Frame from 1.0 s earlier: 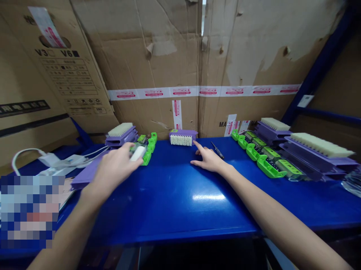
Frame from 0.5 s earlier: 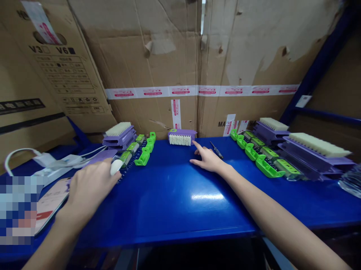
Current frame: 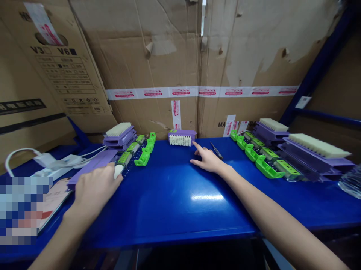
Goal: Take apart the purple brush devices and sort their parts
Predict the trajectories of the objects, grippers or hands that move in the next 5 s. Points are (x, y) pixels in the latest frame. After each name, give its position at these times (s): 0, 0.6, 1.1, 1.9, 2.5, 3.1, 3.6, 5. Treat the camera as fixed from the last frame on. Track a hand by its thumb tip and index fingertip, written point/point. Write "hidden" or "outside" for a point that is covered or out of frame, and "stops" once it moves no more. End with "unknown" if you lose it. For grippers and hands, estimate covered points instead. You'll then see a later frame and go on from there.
purple brush device with white bristles: (182, 137) (182, 137) (182, 137) (183, 138) (183, 137) (189, 144) (189, 145) (191, 147)
left hand: (118, 172)/(112, 173) (118, 172)/(113, 179) (122, 165)/(119, 165) (177, 144)/(175, 128) (178, 147)/(176, 135) (175, 148)/(185, 140) (186, 155)/(182, 137) (184, 155)/(185, 140)

